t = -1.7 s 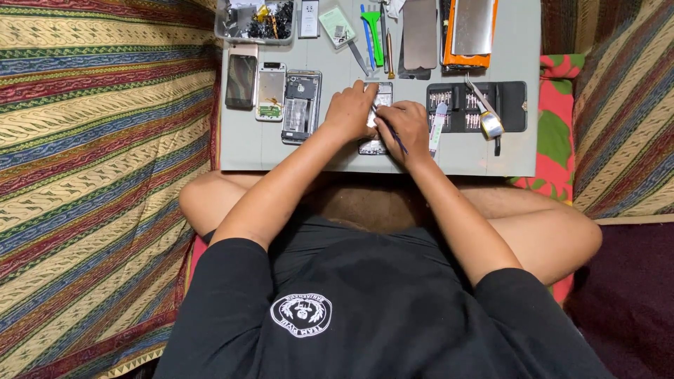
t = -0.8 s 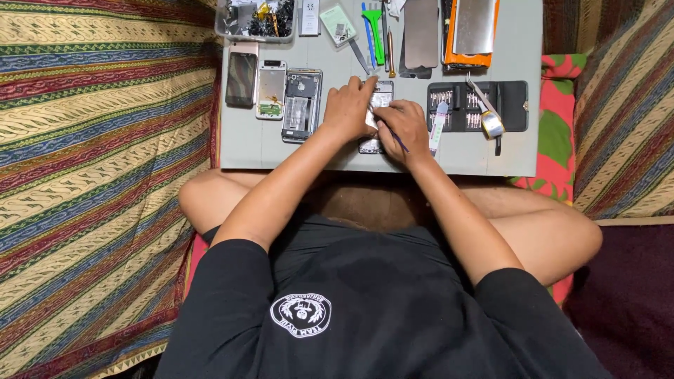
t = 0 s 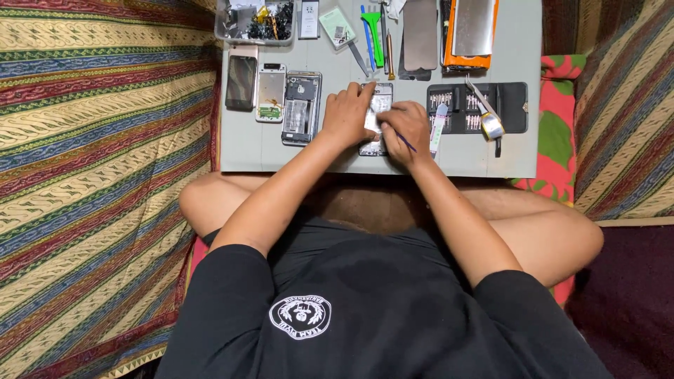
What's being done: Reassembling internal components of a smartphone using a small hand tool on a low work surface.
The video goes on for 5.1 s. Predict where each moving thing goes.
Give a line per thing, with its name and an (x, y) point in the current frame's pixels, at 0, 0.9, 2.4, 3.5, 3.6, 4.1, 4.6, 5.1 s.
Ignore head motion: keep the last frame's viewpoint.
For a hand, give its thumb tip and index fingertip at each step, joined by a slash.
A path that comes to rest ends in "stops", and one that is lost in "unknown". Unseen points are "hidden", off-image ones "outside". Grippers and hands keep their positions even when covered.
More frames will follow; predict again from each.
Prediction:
thin dark purple hand tool: (398, 134) (407, 125) (401, 118) (400, 107) (401, 107) (399, 111) (390, 118) (400, 126)
left hand: (374, 137)/(371, 84) (372, 137)/(369, 89) (370, 131)/(366, 103) stops
right hand: (384, 122)/(377, 118) (383, 120)/(384, 120) (398, 120)/(394, 112) (388, 118)/(390, 117) (388, 116)/(390, 114) (389, 112)/(389, 111) (383, 115)/(380, 111) (384, 116)/(384, 112)

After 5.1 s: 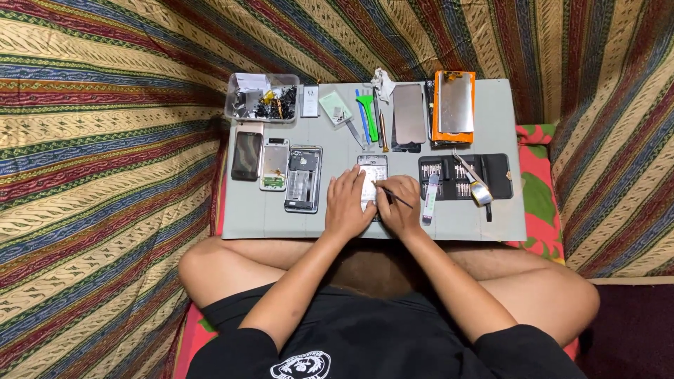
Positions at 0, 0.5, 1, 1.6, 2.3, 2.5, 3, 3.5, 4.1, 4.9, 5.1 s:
left hand: (371, 204)/(363, 173) (371, 204)/(364, 174) (372, 203)/(364, 174) (371, 203)/(365, 175) (372, 203)/(364, 175) (372, 203)/(365, 174) (357, 194)/(363, 171) (363, 175)/(366, 167) stops

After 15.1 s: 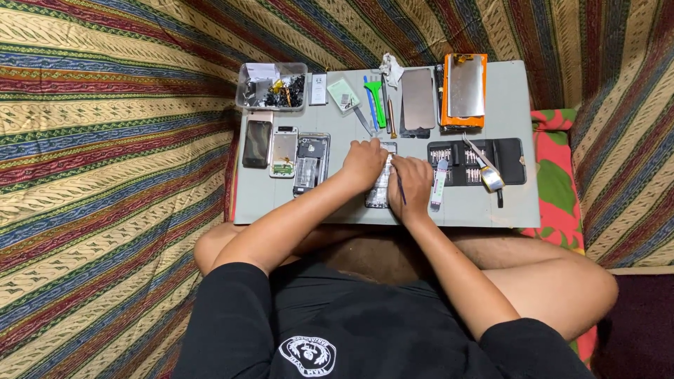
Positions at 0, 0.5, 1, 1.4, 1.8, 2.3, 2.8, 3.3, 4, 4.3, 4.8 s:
right hand: (391, 166)/(391, 161) (393, 167)/(391, 164) (394, 171)/(391, 171) (392, 171)/(390, 172) (385, 173)/(384, 173) (384, 175)/(383, 174) (379, 178)/(378, 175) stops

